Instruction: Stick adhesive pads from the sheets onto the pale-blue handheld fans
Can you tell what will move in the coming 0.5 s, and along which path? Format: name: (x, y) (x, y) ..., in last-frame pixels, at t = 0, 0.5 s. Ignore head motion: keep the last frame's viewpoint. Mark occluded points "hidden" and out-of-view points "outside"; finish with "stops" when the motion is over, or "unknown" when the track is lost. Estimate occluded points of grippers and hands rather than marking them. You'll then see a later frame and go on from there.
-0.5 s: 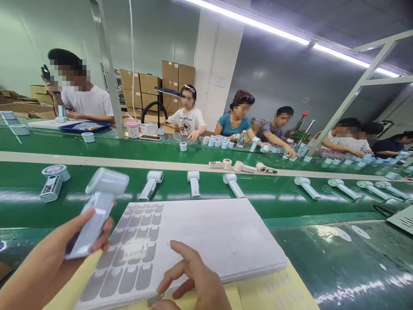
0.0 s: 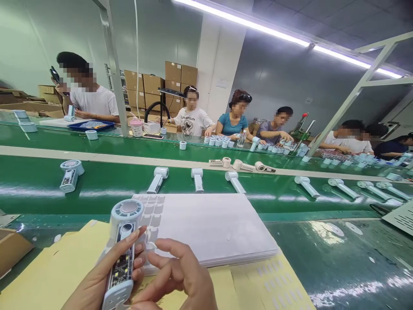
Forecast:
pale-blue handheld fan: (113, 222) (124, 256)

